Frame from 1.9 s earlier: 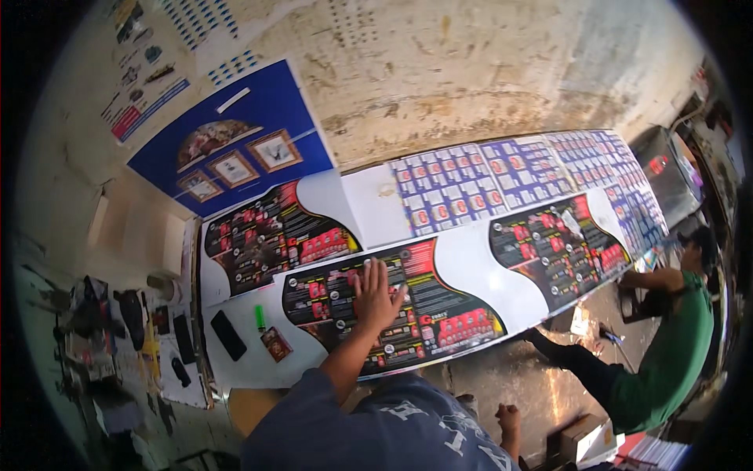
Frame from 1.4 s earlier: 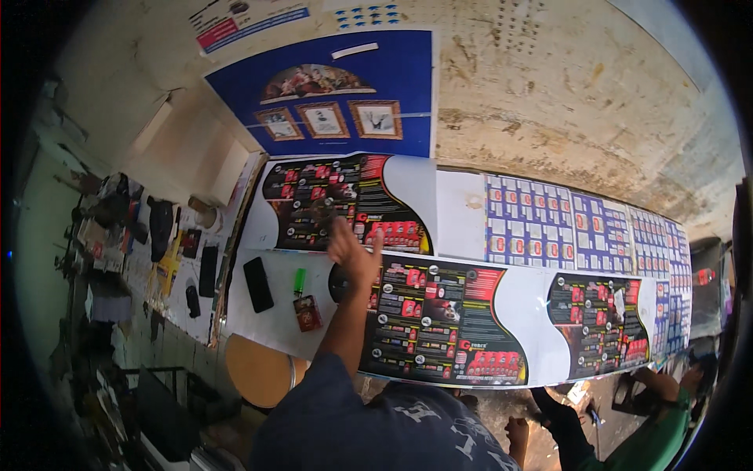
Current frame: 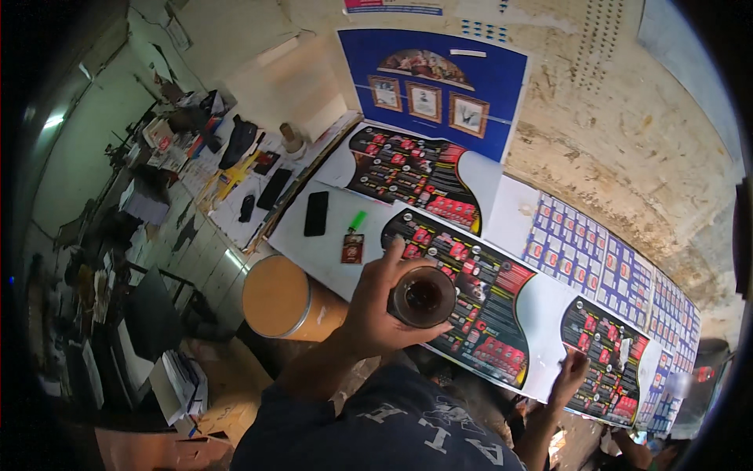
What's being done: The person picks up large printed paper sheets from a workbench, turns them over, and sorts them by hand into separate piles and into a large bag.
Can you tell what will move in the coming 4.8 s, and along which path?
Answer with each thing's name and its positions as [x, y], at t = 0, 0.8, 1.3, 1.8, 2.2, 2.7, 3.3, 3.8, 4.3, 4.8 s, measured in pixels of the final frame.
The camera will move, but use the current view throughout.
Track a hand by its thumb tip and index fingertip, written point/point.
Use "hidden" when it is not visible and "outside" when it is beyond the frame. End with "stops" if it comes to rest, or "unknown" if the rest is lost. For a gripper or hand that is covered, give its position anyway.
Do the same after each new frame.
drinking glass with dark coffee: [422, 297] [297, 214] [204, 92] [179, 30] [219, 33] [335, 146] [327, 206] [337, 197] [305, 192] [313, 193]
black and red printed sheet: [414, 177] [414, 177] [414, 177] [414, 177] [414, 177] [414, 177] [413, 177] [404, 150] [396, 155] [402, 165]
left hand: [442, 324]/[396, 235] [324, 251]/[280, 171] [208, 165]/[151, 95] [159, 102]/[140, 70] [201, 104]/[199, 62] [353, 184]/[322, 120] [343, 223]/[315, 185] [350, 215]/[325, 182] [322, 205]/[296, 181] [328, 204]/[305, 183]
right hand: [574, 353]/[577, 350] [429, 184]/[442, 132] [456, 289]/[484, 282] [454, 288]/[480, 283] [454, 288]/[482, 283] [496, 199]/[499, 207] [493, 173]/[499, 177] [488, 175]/[489, 171] [502, 170]/[503, 170] [504, 177]/[518, 169]

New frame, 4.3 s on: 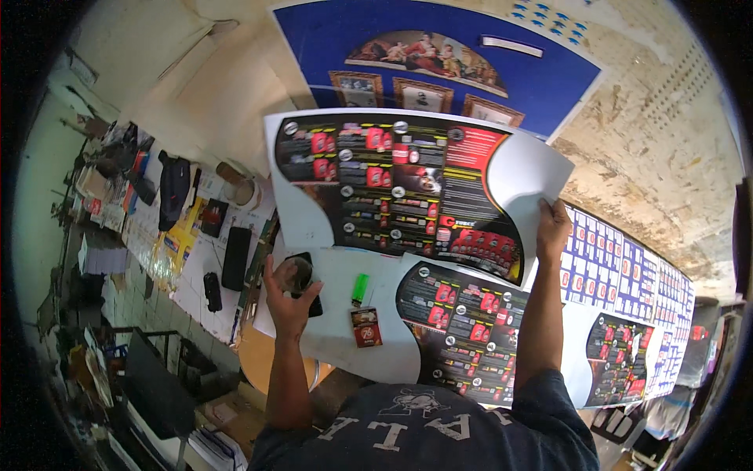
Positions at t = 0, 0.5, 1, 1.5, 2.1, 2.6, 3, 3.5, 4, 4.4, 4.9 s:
drinking glass with dark coffee: [294, 276] [303, 268] [324, 256] [327, 268] stops
black and red printed sheet: [406, 188] [407, 191] [411, 197] [415, 199] [413, 202] [420, 195] [426, 188] [408, 186] [418, 197] [410, 201] [411, 203]
left hand: [321, 285]/[273, 255] [327, 277]/[285, 248] [346, 265]/[305, 236] [344, 276]/[306, 252] [343, 301]/[309, 281] [413, 261]/[400, 255] [413, 258]/[401, 256] [414, 259]/[404, 257] [399, 263]/[393, 255] [402, 261]/[397, 255] [405, 267]/[395, 256]
right hand: [545, 203]/[544, 200] [540, 203]/[556, 193] [405, 270]/[400, 253] [404, 264]/[401, 251] [458, 242]/[470, 226] [519, 219]/[523, 217] [531, 236]/[534, 232] [535, 218]/[537, 215] [470, 254]/[479, 237] [417, 252]/[404, 233] [418, 252]/[403, 232]

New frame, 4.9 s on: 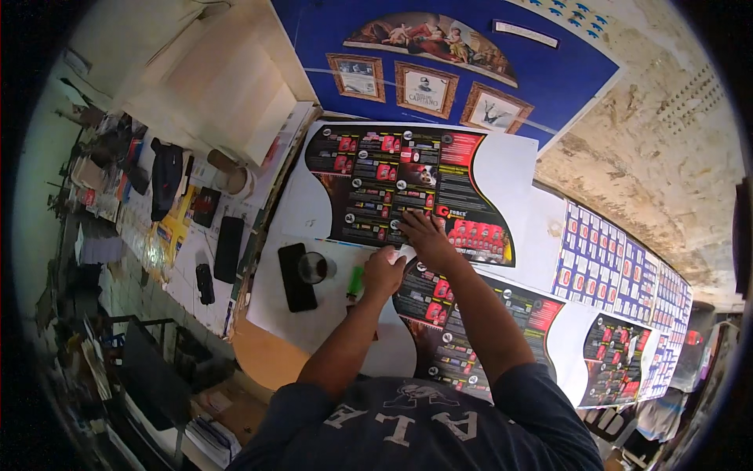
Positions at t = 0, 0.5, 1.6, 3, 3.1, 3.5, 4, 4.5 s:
left hand: [402, 259]/[391, 248] [399, 255]/[396, 250] [372, 238]/[360, 217] [374, 233]/[356, 216] [380, 233]/[363, 215] [372, 231]/[357, 215] [365, 234]/[349, 212] [355, 227]/[343, 214]
right hand: [415, 244]/[401, 223] [414, 244]/[399, 223] [385, 261]/[378, 251] [387, 253]/[381, 239] [391, 247]/[385, 236] [381, 240]/[373, 232] [373, 237]/[371, 230] [381, 248]/[374, 238]

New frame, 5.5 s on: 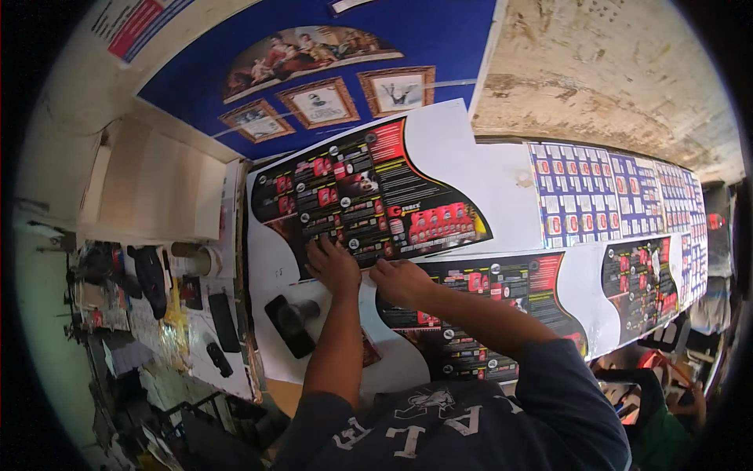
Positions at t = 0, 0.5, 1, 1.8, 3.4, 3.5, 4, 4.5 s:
black and red printed sheet: [359, 198] [356, 196] [366, 193] [546, 302] hidden hidden hidden hidden
black and red printed sheet with torn patch: [639, 283] [639, 283] [639, 283] [639, 283] [627, 282] [637, 286] [672, 288] [678, 293]
left hand: [337, 246]/[321, 238] [333, 241]/[317, 231] [395, 285]/[379, 262] [388, 268]/[358, 248] [678, 279]/[679, 268] [675, 280]/[677, 269] [679, 281]/[677, 272] [685, 289]/[685, 273]
right hand: [380, 288]/[373, 274] [387, 270]/[378, 246] [458, 190]/[482, 177] [582, 372]/[592, 359] [665, 312]/[656, 314] [667, 309]/[661, 311] [667, 317]/[664, 313] [662, 350]/[662, 349]

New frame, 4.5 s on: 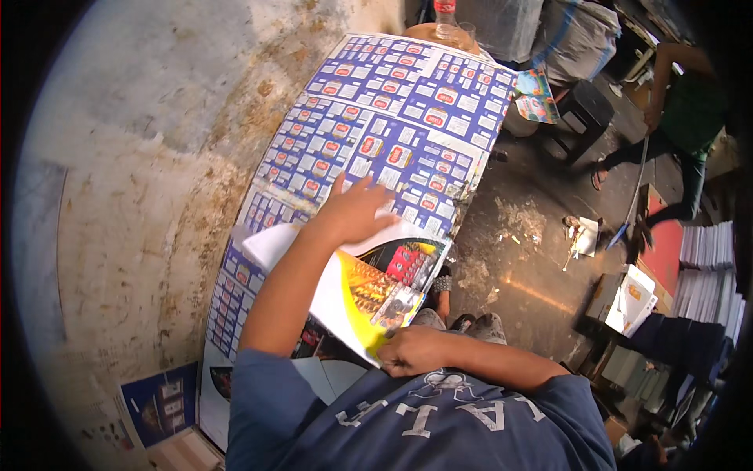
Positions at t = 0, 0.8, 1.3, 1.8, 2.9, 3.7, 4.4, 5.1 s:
black and red printed sheet with torn patch: [341, 294] [329, 257] [349, 230] [306, 264] [222, 417] [353, 271] [345, 279] [314, 335]
black and red printed sheet with yellow back: [402, 259] [402, 259] [402, 259] [375, 286] [282, 363] hidden hidden hidden
left hand: [392, 225]/[385, 196] [328, 406]/[313, 399] [370, 288]/[359, 277] [340, 311]/[336, 300] [319, 406]/[309, 403] [351, 417]/[326, 409] [337, 412]/[318, 404] [333, 413]/[313, 406]
right hand: [391, 371]/[395, 365] [397, 276]/[416, 253] [411, 211]/[419, 192] [424, 246]/[431, 250] [375, 356]/[363, 325] [363, 331]/[367, 330] [353, 368]/[351, 339] [312, 399]/[323, 399]

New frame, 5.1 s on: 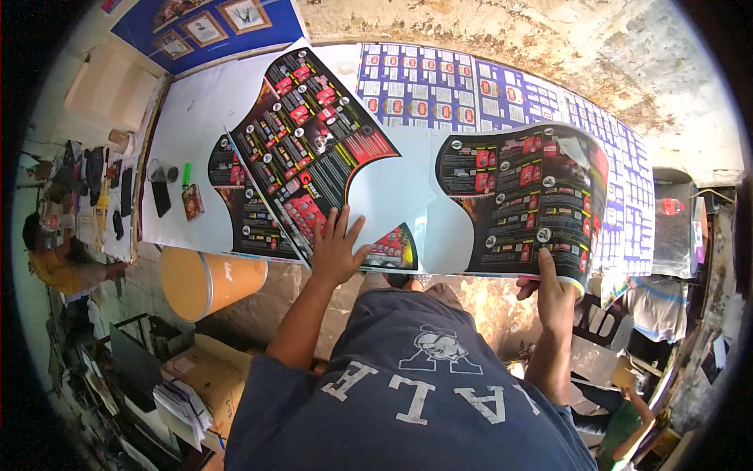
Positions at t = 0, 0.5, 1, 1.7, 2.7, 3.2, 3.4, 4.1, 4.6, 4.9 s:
black and red printed sheet with torn patch: [518, 203] [515, 198] [514, 214] [522, 212] [521, 187] [513, 180] [509, 177] [524, 184] [523, 190] [531, 193]
left hand: [368, 246]/[360, 217] [367, 247]/[359, 217] [367, 246]/[357, 220] [444, 152]/[443, 136] [437, 123]/[442, 106] [435, 122]/[440, 105] [437, 121]/[442, 105] [433, 121]/[439, 106] [432, 115]/[438, 100] [401, 135]/[394, 136]
right hand: [543, 248]/[529, 256] [526, 237]/[518, 239] [554, 269]/[548, 267] [543, 294]/[537, 296] [431, 151]/[440, 150] [413, 160]/[420, 162] [412, 167]/[415, 169] [424, 186]/[422, 179] [433, 185]/[432, 162] [437, 174]/[449, 137]

